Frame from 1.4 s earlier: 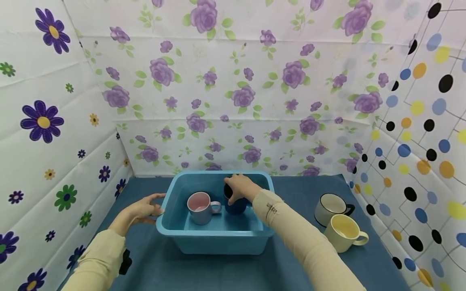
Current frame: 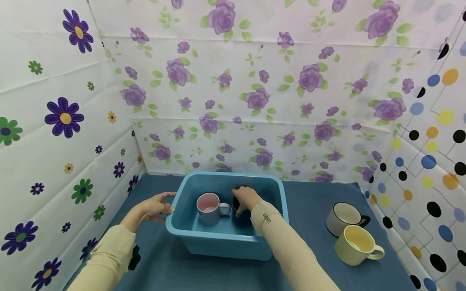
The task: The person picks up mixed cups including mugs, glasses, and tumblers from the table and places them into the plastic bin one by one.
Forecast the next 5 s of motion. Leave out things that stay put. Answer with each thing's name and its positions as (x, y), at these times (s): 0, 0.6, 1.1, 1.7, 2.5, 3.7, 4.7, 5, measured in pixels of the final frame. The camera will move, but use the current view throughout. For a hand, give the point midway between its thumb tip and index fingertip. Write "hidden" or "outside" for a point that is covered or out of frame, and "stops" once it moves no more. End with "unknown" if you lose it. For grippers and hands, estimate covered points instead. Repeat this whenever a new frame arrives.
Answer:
right hand: (231, 202) (231, 206) (232, 206) (232, 204) (234, 205) (242, 212) (261, 210) (266, 214)

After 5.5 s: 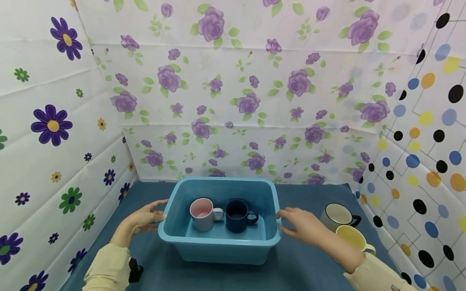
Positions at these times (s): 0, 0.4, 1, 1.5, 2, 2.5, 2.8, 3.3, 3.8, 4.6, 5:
right hand: (274, 222) (288, 227) (309, 238) (324, 236) (327, 236) (333, 235) (332, 237) (332, 239) (330, 241) (330, 237) (330, 233)

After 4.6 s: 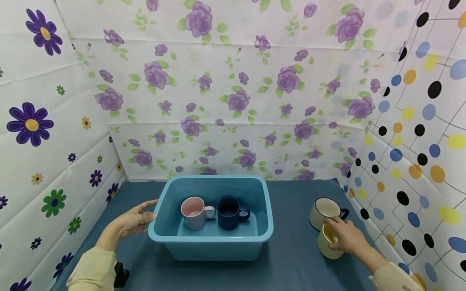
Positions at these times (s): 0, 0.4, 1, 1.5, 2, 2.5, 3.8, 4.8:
yellow mug: (333, 240) (331, 239) (325, 231) (321, 224) (314, 220) (308, 213) (289, 197) (262, 192)
right hand: (320, 231) (319, 227) (315, 220) (312, 215) (304, 208) (296, 202) (276, 184) (247, 181)

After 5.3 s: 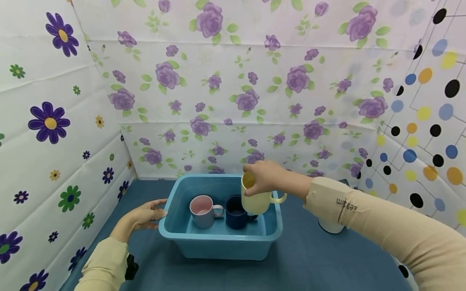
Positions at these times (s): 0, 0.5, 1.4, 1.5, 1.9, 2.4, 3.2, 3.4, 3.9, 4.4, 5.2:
yellow mug: (256, 193) (240, 197) (217, 208) (216, 210) (211, 216) (202, 221) (195, 229) stops
right hand: (242, 183) (226, 185) (205, 198) (204, 202) (198, 212) (189, 219) (184, 226) (184, 228) (186, 226) stops

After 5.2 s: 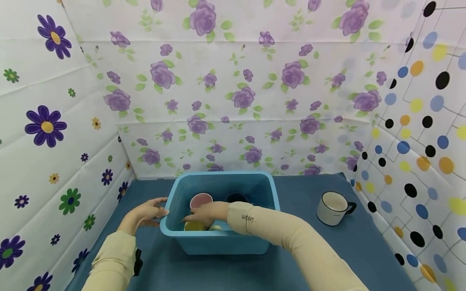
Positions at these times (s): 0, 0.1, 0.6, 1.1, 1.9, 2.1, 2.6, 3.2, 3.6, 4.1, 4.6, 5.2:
right hand: (190, 225) (190, 225) (200, 222) (213, 218) (230, 222) (238, 226) (248, 230) (269, 212) (282, 209) (298, 205) (310, 206) (318, 207)

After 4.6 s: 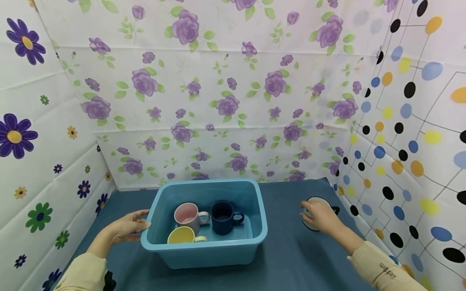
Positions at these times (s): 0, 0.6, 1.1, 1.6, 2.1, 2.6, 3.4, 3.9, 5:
right hand: (295, 211) (303, 212) (304, 209) (304, 205) (305, 203) (305, 205) (305, 205) (306, 206) (301, 203)

